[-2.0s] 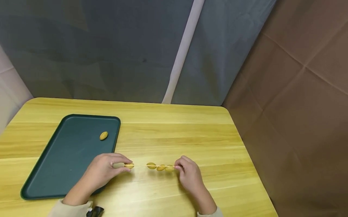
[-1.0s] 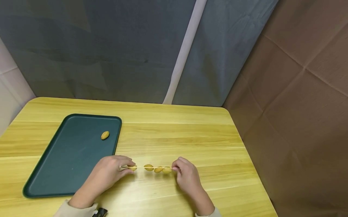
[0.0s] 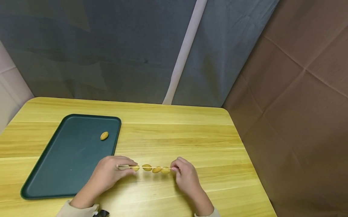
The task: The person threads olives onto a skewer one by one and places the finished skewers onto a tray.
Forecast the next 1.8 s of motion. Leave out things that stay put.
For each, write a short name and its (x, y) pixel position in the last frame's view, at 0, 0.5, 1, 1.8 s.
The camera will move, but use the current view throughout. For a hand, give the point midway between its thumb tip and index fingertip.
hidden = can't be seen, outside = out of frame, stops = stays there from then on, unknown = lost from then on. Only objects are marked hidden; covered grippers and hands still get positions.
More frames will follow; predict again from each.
wooden skewer with olives: (152, 168) (150, 168) (149, 166) (160, 161)
yellow olive: (135, 168) (135, 168) (133, 165) (146, 159)
left hand: (130, 169) (129, 169) (127, 165) (94, 138)
right hand: (164, 168) (162, 169) (161, 168) (170, 165)

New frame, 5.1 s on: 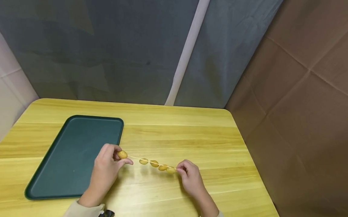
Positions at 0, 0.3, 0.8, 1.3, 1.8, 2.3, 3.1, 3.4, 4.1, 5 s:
yellow olive: (144, 161) (144, 163) (144, 164) (145, 164) (145, 167) (147, 169) (145, 170) (146, 170) (144, 170) (142, 170)
yellow olive: (122, 155) (123, 156) (123, 157) (123, 160) (125, 163) (128, 167) (129, 170) stops
left hand: (120, 157) (121, 158) (117, 156) (117, 159) (119, 163) (122, 168) (124, 172) stops

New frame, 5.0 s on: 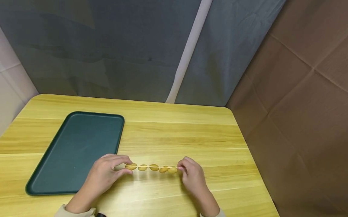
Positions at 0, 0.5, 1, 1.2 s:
wooden skewer with olives: (159, 167) (156, 166) (143, 170) (131, 169)
yellow olive: (142, 168) (140, 166) (127, 165) (116, 162)
yellow olive: (131, 166) (129, 165) (117, 160) (106, 156)
left hand: (126, 169) (124, 167) (112, 161) (99, 156)
right hand: (170, 167) (167, 168) (154, 178) (142, 180)

